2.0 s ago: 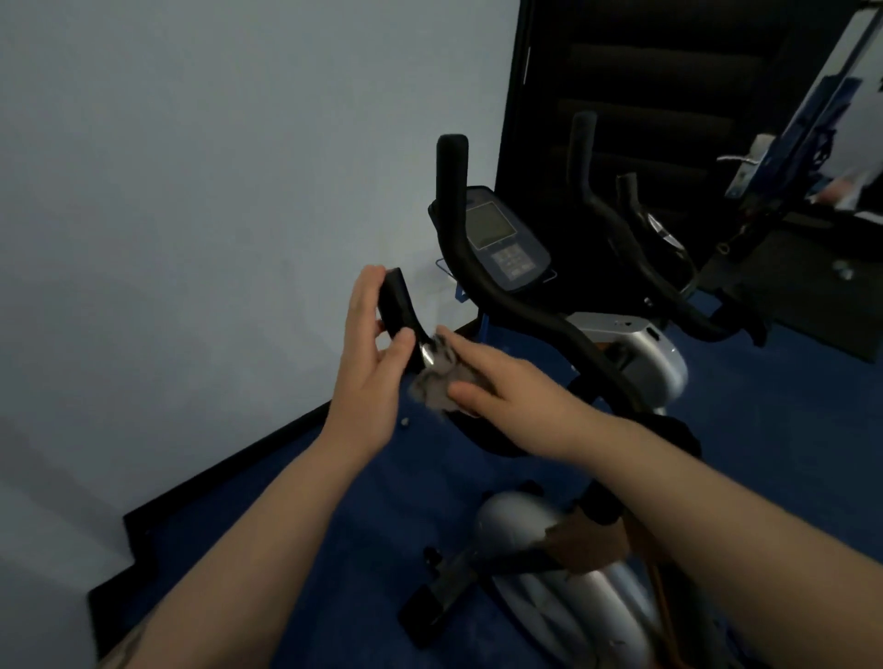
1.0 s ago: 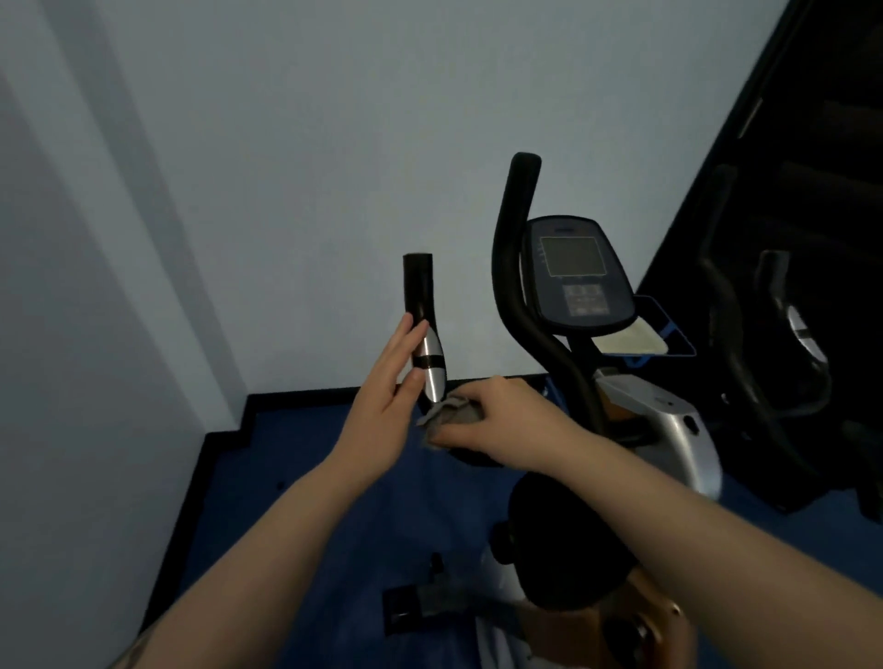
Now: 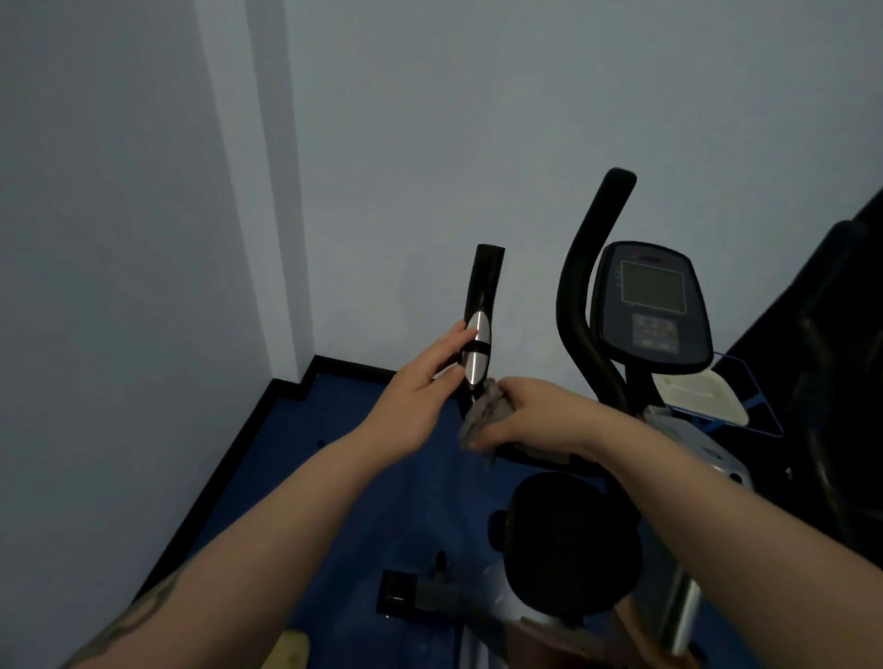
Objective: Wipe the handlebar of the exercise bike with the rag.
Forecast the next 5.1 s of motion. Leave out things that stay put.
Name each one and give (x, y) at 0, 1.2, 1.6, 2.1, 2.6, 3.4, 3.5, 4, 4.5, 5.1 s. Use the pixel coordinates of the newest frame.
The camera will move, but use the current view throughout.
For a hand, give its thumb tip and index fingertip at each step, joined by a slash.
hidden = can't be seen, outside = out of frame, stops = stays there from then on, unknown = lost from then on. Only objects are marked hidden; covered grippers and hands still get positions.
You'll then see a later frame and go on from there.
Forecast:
grey rag: (487, 417) (496, 440) (507, 445) (523, 450) (625, 415) (628, 470) (631, 468) (643, 513) (633, 448) (589, 321)
left hand: (456, 367)/(473, 327) (500, 334)/(503, 362) (498, 337)/(501, 367) (503, 338)/(506, 364) (551, 414)/(579, 416) (561, 460)/(573, 487) (565, 458)/(567, 487) (561, 456)/(563, 483) (564, 457)/(565, 492) (578, 447)/(547, 494)
right hand: (470, 439)/(476, 426) (482, 425)/(492, 400) (496, 430)/(506, 391) (521, 451)/(516, 409) (633, 403)/(638, 372) (624, 468)/(633, 432) (627, 463)/(640, 430) (624, 524)/(644, 490) (623, 455)/(635, 429) (583, 316)/(585, 303)

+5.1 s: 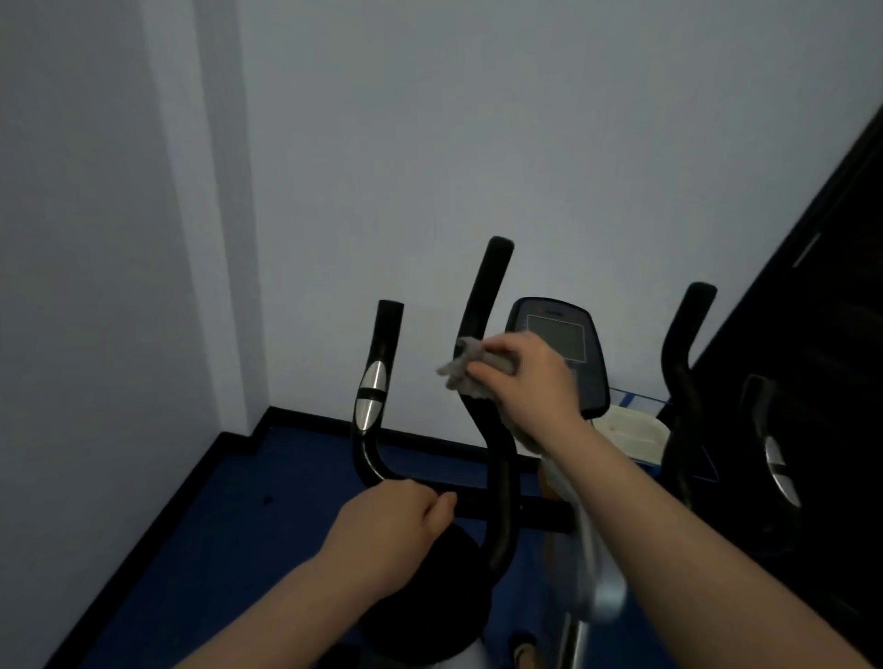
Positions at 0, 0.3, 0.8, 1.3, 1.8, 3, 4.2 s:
grey rag: (475, 370) (486, 406) (488, 287) (483, 273) (471, 330) (509, 436) (521, 543)
right hand: (467, 365)/(472, 353) (473, 402)/(488, 393) (482, 286)/(489, 273) (476, 280)/(480, 272) (465, 334)/(469, 328) (507, 432)/(513, 418) (522, 510)/(524, 501)

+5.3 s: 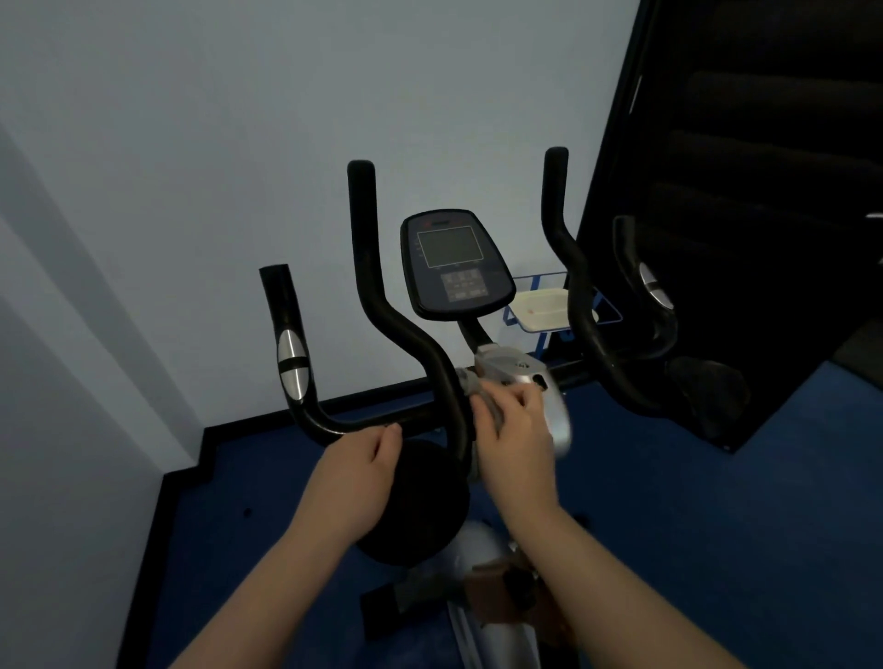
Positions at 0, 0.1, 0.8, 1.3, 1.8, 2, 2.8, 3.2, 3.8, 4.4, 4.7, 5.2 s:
grey rag: (477, 400) (487, 418) (492, 401) (483, 401) (484, 400) (488, 401) (472, 390) (472, 393) (470, 383) (389, 405) (378, 421) (349, 424)
left hand: (398, 419)/(387, 471) (398, 420)/(385, 472) (397, 420)/(386, 472) (396, 422)/(383, 471) (398, 422)/(383, 470) (397, 423)/(386, 472) (396, 420)/(385, 473) (399, 421)/(389, 473) (394, 422)/(386, 474) (313, 409)/(331, 394) (315, 414)/(337, 399) (298, 422)/(326, 401)
right hand: (476, 397)/(472, 383) (484, 420)/(487, 400) (491, 416)/(465, 369) (481, 436)/(456, 389) (481, 419)/(457, 377) (481, 427)/(456, 365) (482, 397)/(465, 390) (483, 392)/(466, 393) (473, 376)/(457, 380) (422, 417)/(382, 394) (395, 429)/(365, 404) (351, 437)/(345, 411)

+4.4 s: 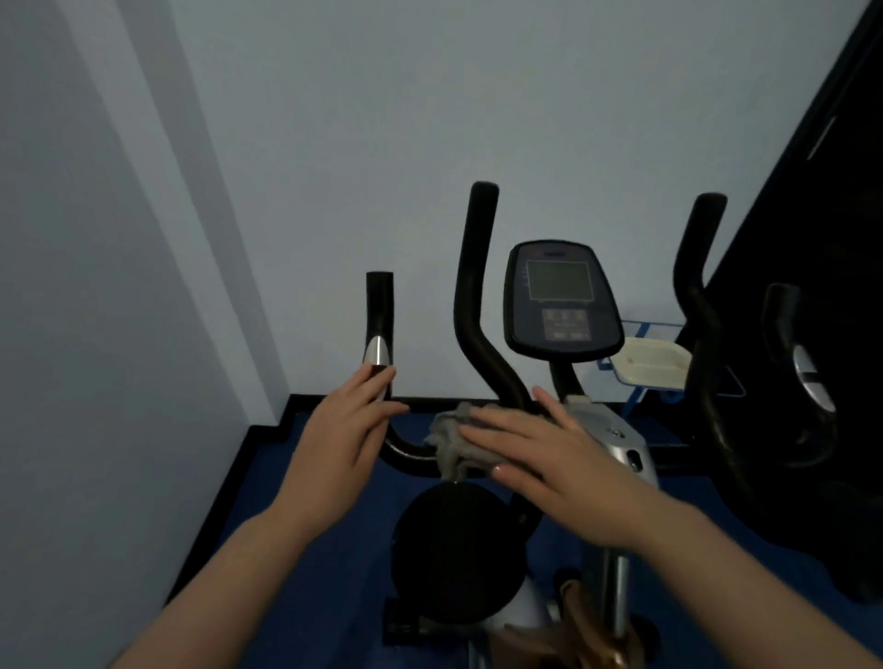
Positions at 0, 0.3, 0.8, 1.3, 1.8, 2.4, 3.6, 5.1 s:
grey rag: (461, 440) (445, 451) (415, 446) (433, 455) (365, 454) (356, 451) (357, 383) (347, 355)
left hand: (385, 419)/(406, 408) (385, 426)/(410, 415) (369, 429)/(399, 415) (347, 419)/(380, 397) (330, 376)/(358, 358) (345, 320)/(355, 292) (366, 348)/(367, 331) (342, 266)/(384, 265)
right hand: (492, 464)/(456, 425) (461, 465)/(436, 429) (415, 461)/(415, 431) (435, 426)/(449, 416) (368, 433)/(401, 427) (351, 399)/(393, 399) (391, 367)/(393, 359) (377, 291)/(379, 318)

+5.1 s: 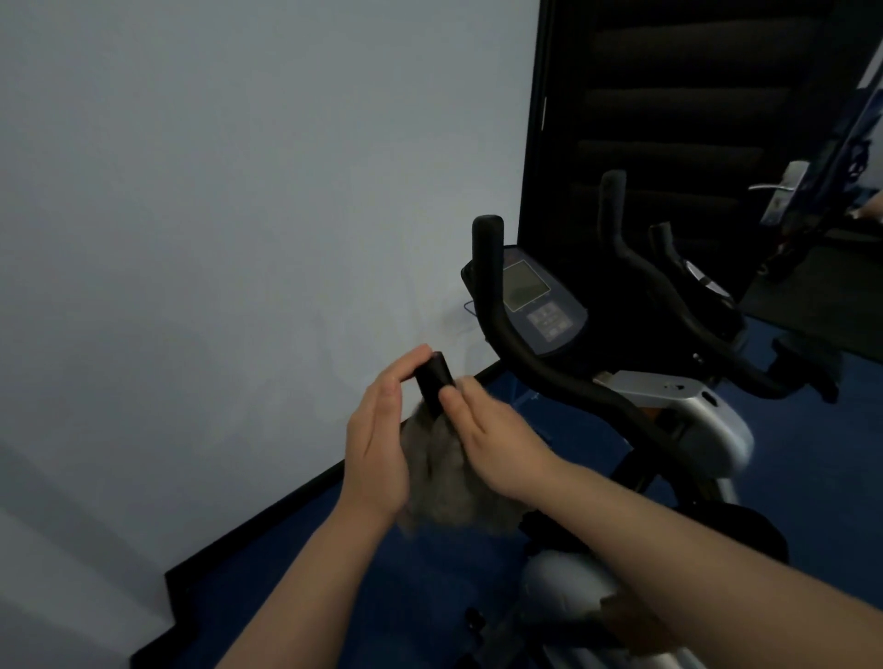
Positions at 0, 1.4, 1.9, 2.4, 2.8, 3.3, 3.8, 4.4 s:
grey rag: (444, 476) (603, 541) (594, 584) (544, 567) (442, 473) (434, 451) (502, 521) (624, 493)
left hand: (388, 378)/(426, 351) (497, 442)/(441, 400) (496, 444)/(439, 402) (427, 374)/(425, 338) (396, 374)/(428, 348) (390, 375)/(427, 350) (409, 385)/(423, 351) (569, 447)/(507, 403)
right hand: (435, 383)/(445, 412) (577, 556)/(568, 522) (532, 550)/(557, 536) (513, 520)/(519, 514) (433, 400)/(439, 413) (429, 392)/(433, 391) (460, 484)/(470, 453) (616, 486)/(564, 484)

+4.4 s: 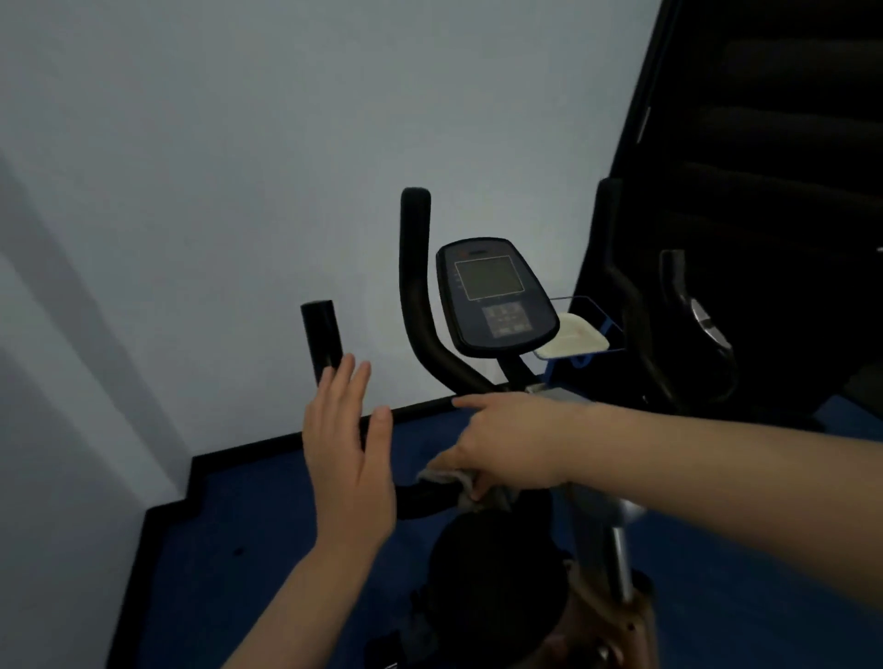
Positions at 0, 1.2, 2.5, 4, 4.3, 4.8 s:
grey rag: (466, 487) (521, 432) (543, 426) (518, 341) (492, 394) (547, 486)
left hand: (378, 405)/(362, 357) (465, 446)/(478, 445) (465, 450)/(480, 446) (461, 451)/(478, 449) stops
right hand: (457, 477)/(416, 458) (530, 399)/(521, 410) (537, 420)/(537, 415) (474, 351)/(493, 357) (474, 425)/(487, 424) (525, 493)/(528, 524)

